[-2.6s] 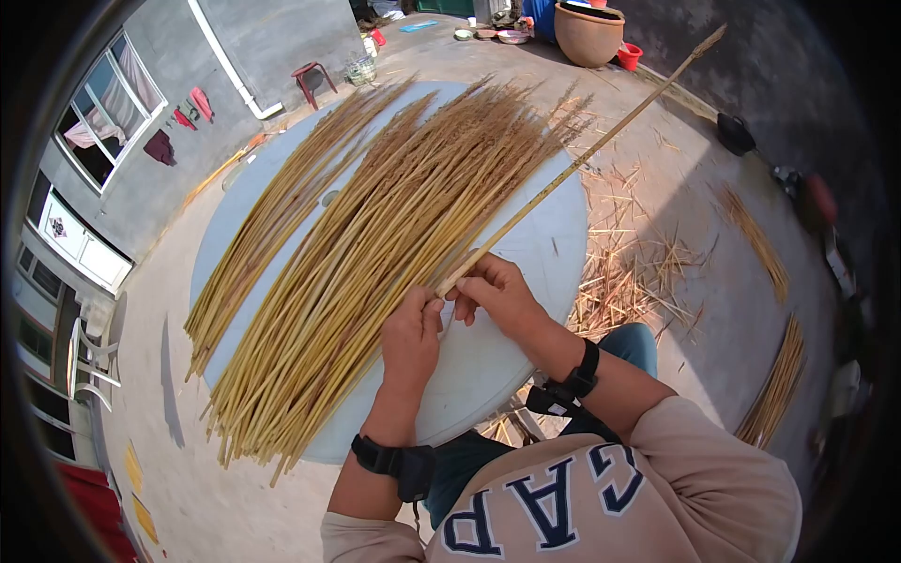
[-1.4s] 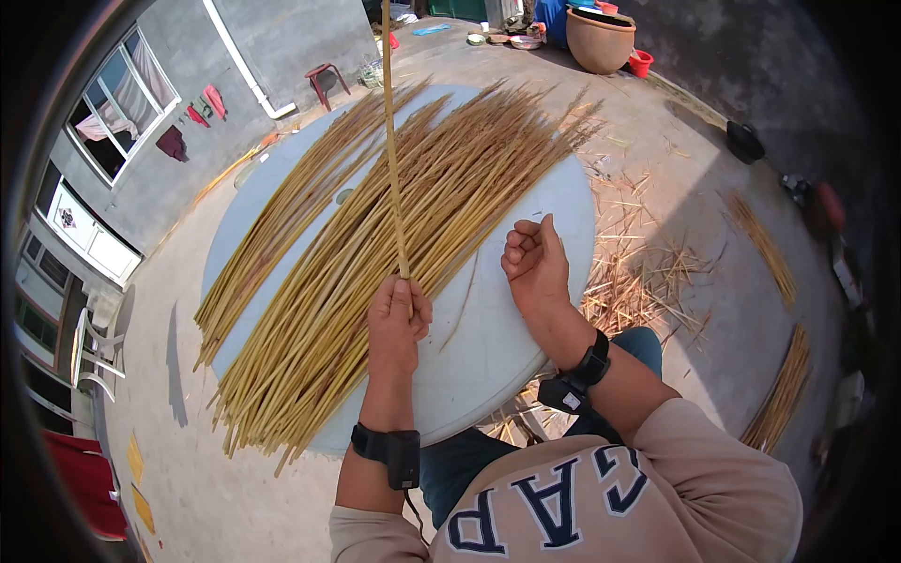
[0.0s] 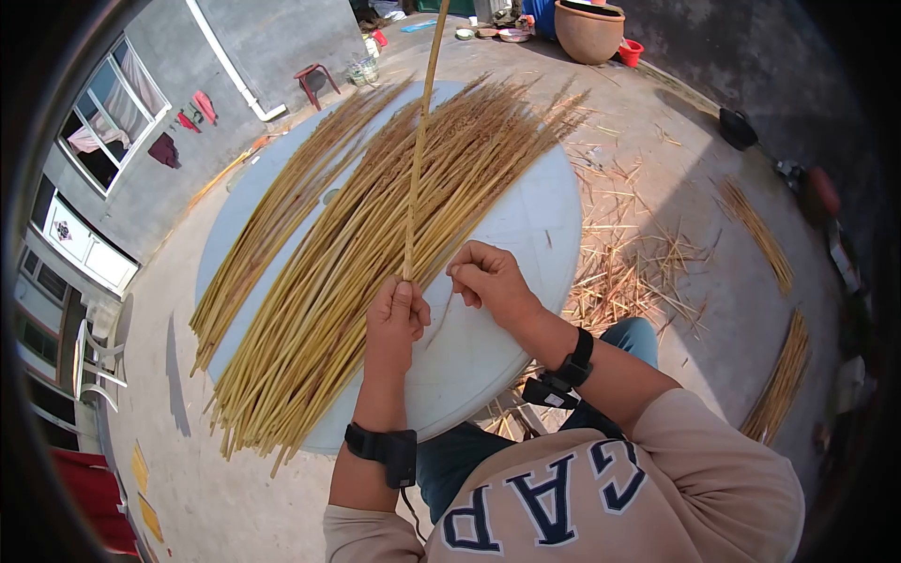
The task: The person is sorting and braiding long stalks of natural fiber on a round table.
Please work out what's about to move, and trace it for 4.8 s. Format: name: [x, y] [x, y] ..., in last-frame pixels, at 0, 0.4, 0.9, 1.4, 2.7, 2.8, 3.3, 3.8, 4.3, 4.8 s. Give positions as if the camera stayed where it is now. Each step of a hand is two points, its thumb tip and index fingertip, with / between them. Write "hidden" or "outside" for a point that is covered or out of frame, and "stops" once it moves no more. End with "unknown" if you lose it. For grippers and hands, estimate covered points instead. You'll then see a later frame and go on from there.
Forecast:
long yellow reed stalk: [421, 141] [427, 135] [526, 198] [457, 196] [477, 117] [461, 120] [336, 244] [332, 254] hidden hidden
left hand: [404, 282]/[418, 294] [390, 298]/[410, 316] [445, 296]/[438, 303] [463, 322]/[453, 312] [438, 291]/[430, 291] [412, 295]/[405, 298] [239, 413]/[239, 418] [228, 419]/[222, 407] [349, 405]/[339, 381] [346, 407]/[338, 387]
right hand: [453, 268]/[453, 273] [428, 258]/[414, 247] [477, 238]/[459, 247] [490, 222]/[478, 237] [440, 261]/[429, 270] [446, 253]/[432, 258] [435, 277]/[433, 287] [436, 283]/[435, 283] [431, 319]/[427, 311] [603, 205]/[606, 202]

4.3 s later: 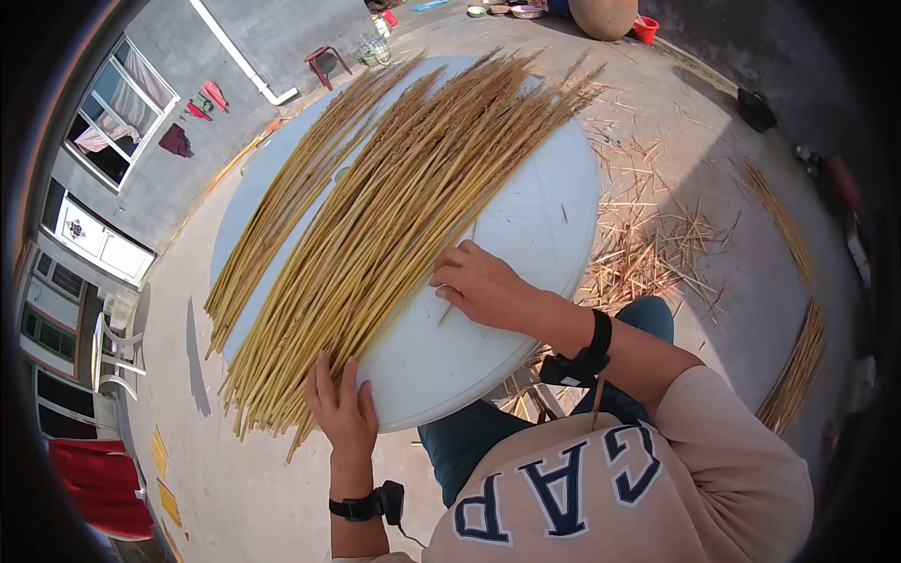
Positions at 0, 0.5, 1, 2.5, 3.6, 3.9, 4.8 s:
left hand: [360, 384]/[350, 360] [357, 385]/[349, 365] [355, 385]/[350, 365] [229, 329]/[229, 325] [273, 395]/[266, 385] [292, 409]/[287, 403] [365, 364]/[344, 328]
right hand: [443, 295]/[439, 287] [620, 180]/[623, 176] [506, 214]/[495, 221] [497, 230]/[492, 236] stops

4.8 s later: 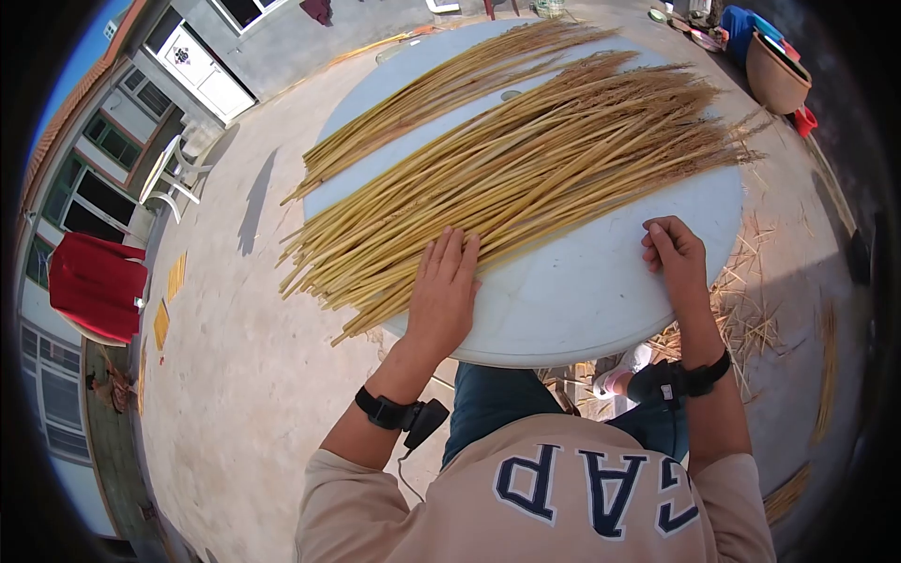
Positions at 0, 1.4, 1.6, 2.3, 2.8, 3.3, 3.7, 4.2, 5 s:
left hand: [470, 281]/[473, 235] [436, 261]/[461, 230] [449, 254]/[469, 218] [500, 265]/[498, 233] [495, 261]/[496, 220] [505, 276]/[484, 216] [483, 268]/[478, 218] [487, 278]/[474, 223] [286, 207]/[286, 189]

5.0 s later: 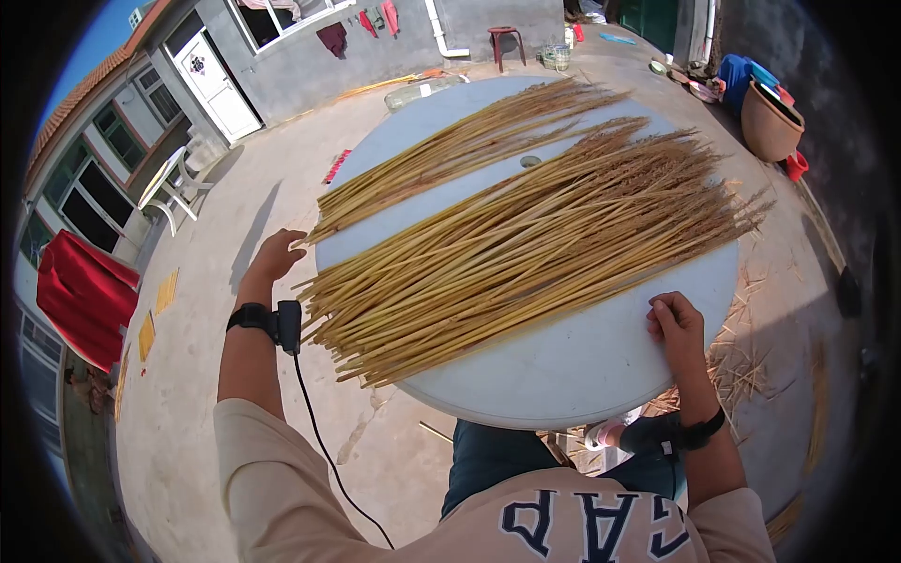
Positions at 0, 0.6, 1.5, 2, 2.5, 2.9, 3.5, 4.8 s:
long yellow reed stalk: [453, 176] [478, 167] [563, 121] [620, 185] [628, 209] [560, 177] [523, 168] [644, 147]
left hand: [302, 251]/[303, 231] [335, 243]/[333, 238] [556, 291]/[560, 291] [612, 345]/[611, 337] [613, 348]/[607, 333] [615, 301]/[601, 282] [592, 266]/[595, 260] [571, 268]/[584, 270]
right hand: [657, 304]/[651, 303] [658, 297]/[652, 299] [657, 302]/[653, 307] [639, 309]/[629, 298] [627, 326]/[619, 327] [627, 326]/[620, 323] [608, 341]/[614, 340] [672, 293]/[657, 307]

